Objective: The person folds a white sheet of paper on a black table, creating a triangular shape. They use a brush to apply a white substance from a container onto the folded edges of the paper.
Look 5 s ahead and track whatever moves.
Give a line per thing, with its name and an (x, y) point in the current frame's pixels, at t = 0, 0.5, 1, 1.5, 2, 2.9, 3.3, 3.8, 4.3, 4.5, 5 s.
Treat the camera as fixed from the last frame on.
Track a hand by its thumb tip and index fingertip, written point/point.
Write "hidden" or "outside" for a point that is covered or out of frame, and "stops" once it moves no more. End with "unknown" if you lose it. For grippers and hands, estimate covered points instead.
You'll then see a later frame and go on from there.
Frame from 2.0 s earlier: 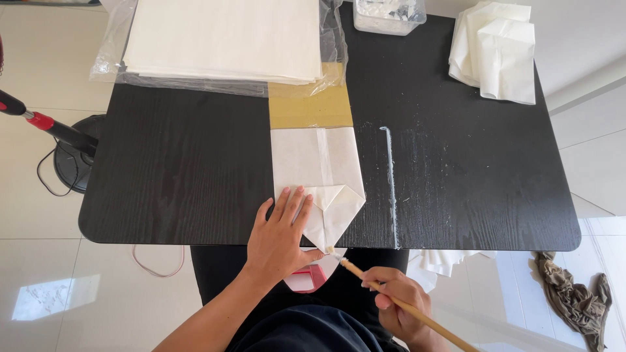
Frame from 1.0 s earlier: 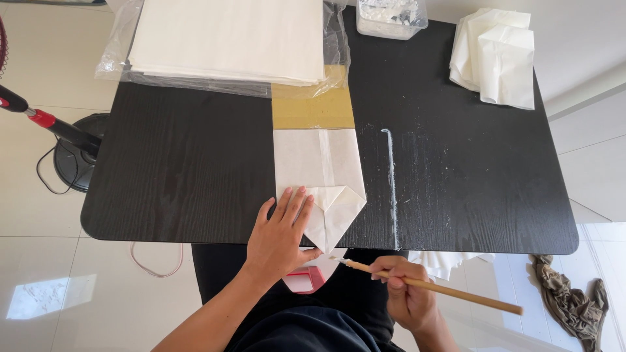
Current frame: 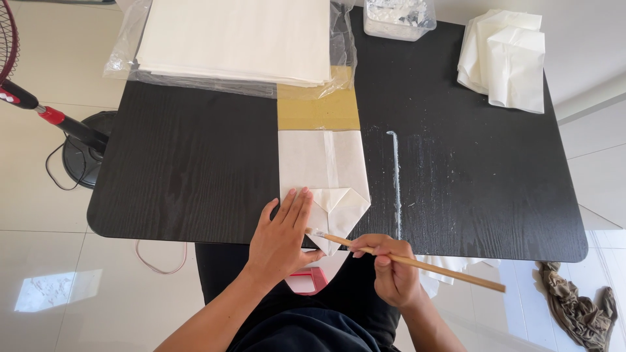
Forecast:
wooden-handled glue brush: (406, 260) (432, 278) (408, 301) (425, 303) (391, 311) (413, 301) (416, 291) (415, 306) (481, 278) (497, 217) (431, 33)
right hand: (384, 258)/(378, 254) (404, 277)/(398, 277) (381, 287)/(386, 281) (398, 291)/(400, 286) (373, 298)/(375, 297) (380, 289)/(379, 289) (382, 274)/(383, 268) (382, 291)/(379, 288) (440, 263)/(434, 252) (460, 194)/(462, 183) (417, 26)/(417, 20)

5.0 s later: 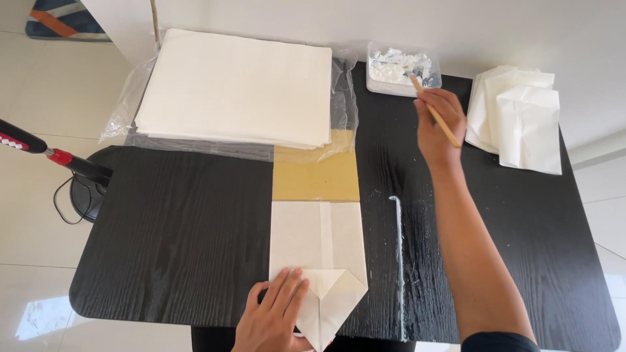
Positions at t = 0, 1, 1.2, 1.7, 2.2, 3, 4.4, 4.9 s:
wooden-handled glue brush: (433, 110) (405, 102) stops
folded white paper bag: (317, 263) (317, 263) (317, 263) (312, 288) (313, 286) (314, 279) (302, 326) outside
yellow cardboard template: (315, 174) (315, 174) (315, 174) (315, 174) (315, 174) (315, 174) (317, 222) (306, 288)
left hand: (320, 337)/(304, 284) (317, 338)/(305, 282) (306, 335)/(302, 285) (308, 348)/(295, 304) (312, 337)/(296, 295) (315, 311)/(302, 306) outside outside
right hand: (419, 100)/(419, 95) (381, 234)/(372, 211) (344, 351)/(337, 290) (332, 345)/(342, 312) (329, 340)/(346, 308) (324, 317)/(326, 308) (331, 202)/(355, 186) (334, 345)/(324, 299)

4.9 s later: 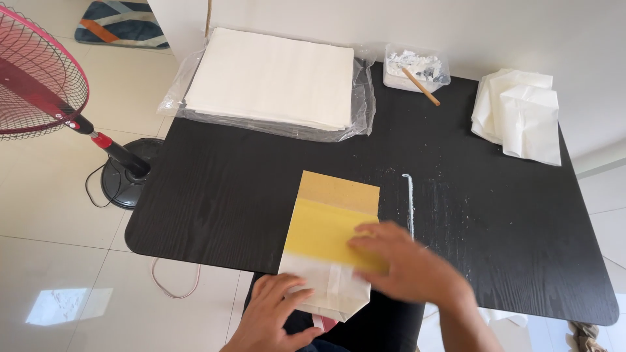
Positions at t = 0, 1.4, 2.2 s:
folded white paper bag: (325, 285) (336, 283) (243, 288)
yellow cardboard template: (333, 225) (404, 281) (356, 212)
left hand: (321, 329)/(312, 294) (335, 294)/(329, 307) (179, 280)/(183, 279)
right hand: (356, 272)/(346, 241) (482, 261)/(482, 294) (382, 154)/(389, 161)

